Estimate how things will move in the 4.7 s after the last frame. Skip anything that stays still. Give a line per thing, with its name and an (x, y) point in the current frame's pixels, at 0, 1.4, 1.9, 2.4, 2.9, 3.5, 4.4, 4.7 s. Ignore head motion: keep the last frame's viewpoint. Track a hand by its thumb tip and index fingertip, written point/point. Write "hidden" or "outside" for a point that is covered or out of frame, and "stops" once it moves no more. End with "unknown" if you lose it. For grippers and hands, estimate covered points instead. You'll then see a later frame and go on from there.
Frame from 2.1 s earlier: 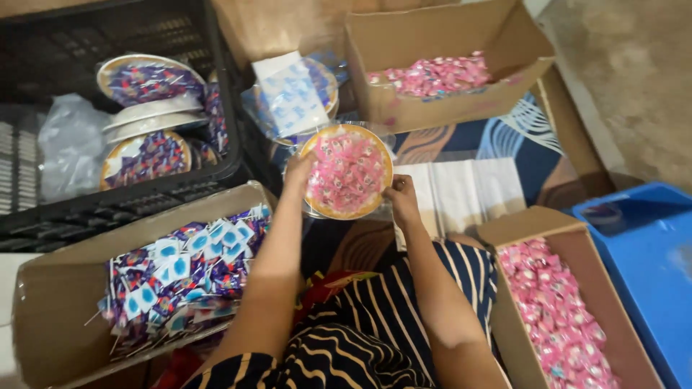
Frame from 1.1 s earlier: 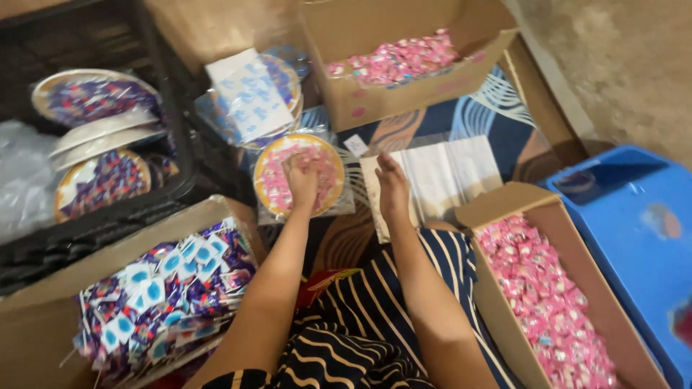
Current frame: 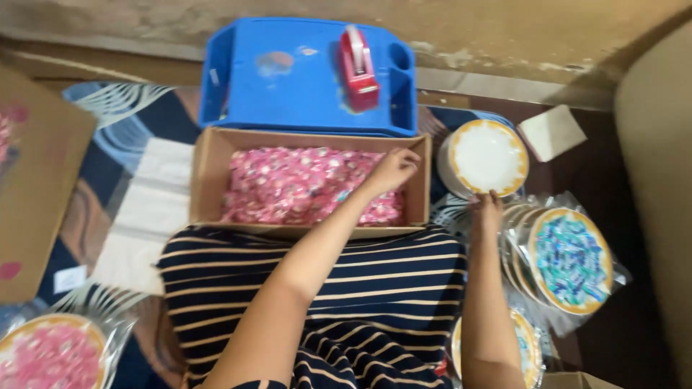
white plate with orange rim: (488, 158) (437, 151) (365, 159) (322, 110) (335, 109) stops
clear plastic bag: hidden hidden hidden hidden hidden (184, 202) (164, 188) (101, 156)
left hand: (411, 171)/(418, 160) (401, 140)/(394, 130) (310, 163)/(309, 154) (292, 146)/(287, 129) (194, 215)/(171, 207) (168, 208)/(138, 205) (82, 178)/(81, 176) (67, 155)/(64, 153)
right hand: (480, 191)/(491, 188) (442, 185)/(459, 181) (401, 180)/(406, 161) (367, 142)/(362, 141) (232, 160)/(227, 153) (213, 175)/(215, 173) (216, 180)/(215, 176) (232, 174)/(224, 170)

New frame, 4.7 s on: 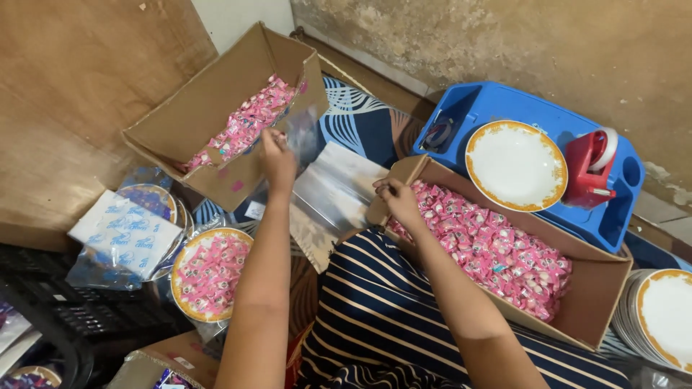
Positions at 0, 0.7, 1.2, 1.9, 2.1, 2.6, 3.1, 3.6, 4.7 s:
clear plastic bag: (299, 146) (395, 170) (454, 158) (458, 166) (449, 170) (477, 164) (469, 162) (470, 156) (460, 152)
left hand: (281, 138)/(279, 136) (422, 230)/(439, 228) (408, 222)/(431, 206) (447, 188)/(445, 192) (460, 216)/(459, 204) (432, 167)/(425, 160) (466, 207)/(456, 186) (451, 187)/(447, 167) (480, 204)/(479, 198)
right hand: (380, 191)/(375, 186) (425, 180)/(422, 180) (540, 174)/(550, 159) (499, 235)/(506, 230) (485, 225)/(490, 220) (538, 199)/(553, 192) (518, 199)/(526, 202) (515, 199)/(528, 200) (492, 194)/(494, 202)

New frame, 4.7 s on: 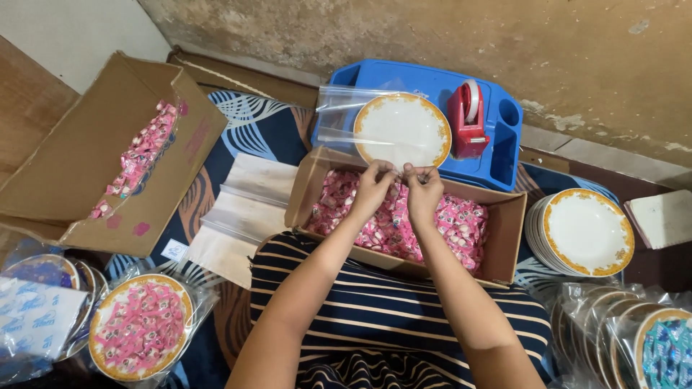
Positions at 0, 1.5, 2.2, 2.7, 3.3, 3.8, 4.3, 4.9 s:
white plate with orange rim: (402, 134) (402, 134) (402, 134) (404, 137) (401, 147) (418, 227) (412, 221) (417, 210)
clear plastic bag: (365, 128) (377, 118) (379, 122) (372, 114) (366, 116) (380, 125) (394, 127) (394, 125)
left hand: (396, 175)/(395, 169) (356, 159)/(352, 158) (364, 179)/(375, 171) (351, 171)/(358, 158) (365, 168)/(368, 150) (365, 159)/(369, 152) (376, 173)/(379, 166) (377, 186)/(380, 177)
right hand: (404, 162)/(409, 169) (428, 164)/(430, 161) (403, 161)/(466, 139) (433, 160)/(459, 153) (418, 173)/(432, 166) (462, 233)/(457, 222) (455, 226)/(453, 217) (456, 225)/(456, 212)

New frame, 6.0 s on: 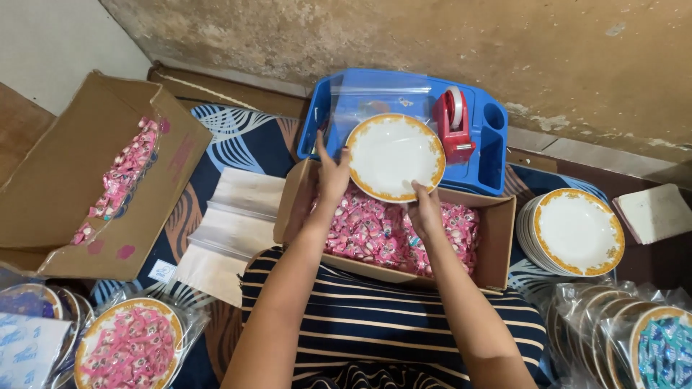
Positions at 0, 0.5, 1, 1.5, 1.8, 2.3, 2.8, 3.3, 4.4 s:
handful of pink wrapped candies: hidden hidden hidden hidden (349, 224) (343, 225) (345, 224) (363, 195) (369, 160)
handful of pink wrapped candies: hidden hidden hidden (414, 247) (414, 250) (418, 249) (417, 234) (416, 189) (388, 156)
left hand: (347, 149)/(321, 132) (373, 270)/(374, 222) (369, 244)/(364, 221) (359, 223)/(341, 216) (360, 225)/(351, 214) (351, 230)/(350, 212) (354, 222)/(349, 209) (363, 196)/(359, 181) (379, 183)/(383, 172)
right hand: (417, 183)/(425, 176) (364, 249)/(368, 230) (393, 248)/(389, 244) (437, 233)/(430, 230) (431, 237)/(427, 243) (426, 233)/(420, 236) (411, 235)/(418, 238) (417, 187)/(421, 186) (391, 168)/(388, 152)

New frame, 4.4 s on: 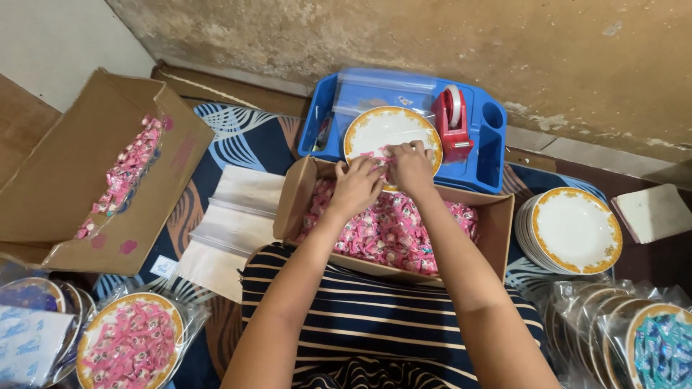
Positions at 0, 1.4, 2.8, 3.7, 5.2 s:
handful of pink wrapped candies: (390, 155) (403, 155) (403, 142) stops
few pink wrapped candies: hidden hidden hidden (359, 230) (374, 165)
few pink wrapped candies: hidden hidden hidden (417, 245) (425, 174)
left hand: (381, 181)/(385, 170) (382, 176)/(381, 165) (371, 248)/(374, 228) (358, 226)/(365, 217) (373, 173)/(379, 160)
right hand: (393, 166)/(391, 151) (398, 173)/(396, 160) (403, 259)/(400, 233) (407, 240)/(411, 233) (412, 180)/(415, 169)

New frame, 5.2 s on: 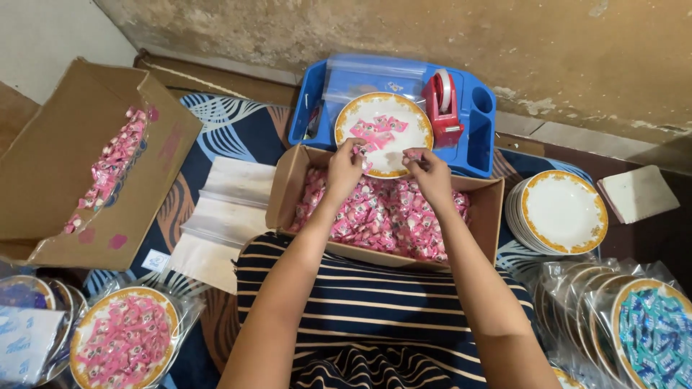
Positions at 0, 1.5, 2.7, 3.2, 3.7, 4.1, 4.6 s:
few pink wrapped candies: (413, 157) (398, 141) stops
few pink wrapped candies: hidden hidden (402, 233) (401, 223) (411, 165) (404, 150) (389, 153)
few pink wrapped candies: hidden hidden (344, 208) (345, 206) (338, 202) (341, 201) (358, 179)
left hand: (362, 157)/(368, 144) (350, 157)/(346, 137) (344, 218)/(350, 197) (345, 211)/(340, 198) (343, 207)/(339, 194) (344, 207)/(339, 192) (361, 187)/(356, 170)
right hand: (400, 163)/(404, 152) (395, 168)/(397, 151) (409, 221)/(406, 212) (406, 228)/(412, 219) (409, 163)/(403, 156) (409, 143)/(408, 141) (392, 180)/(389, 167)

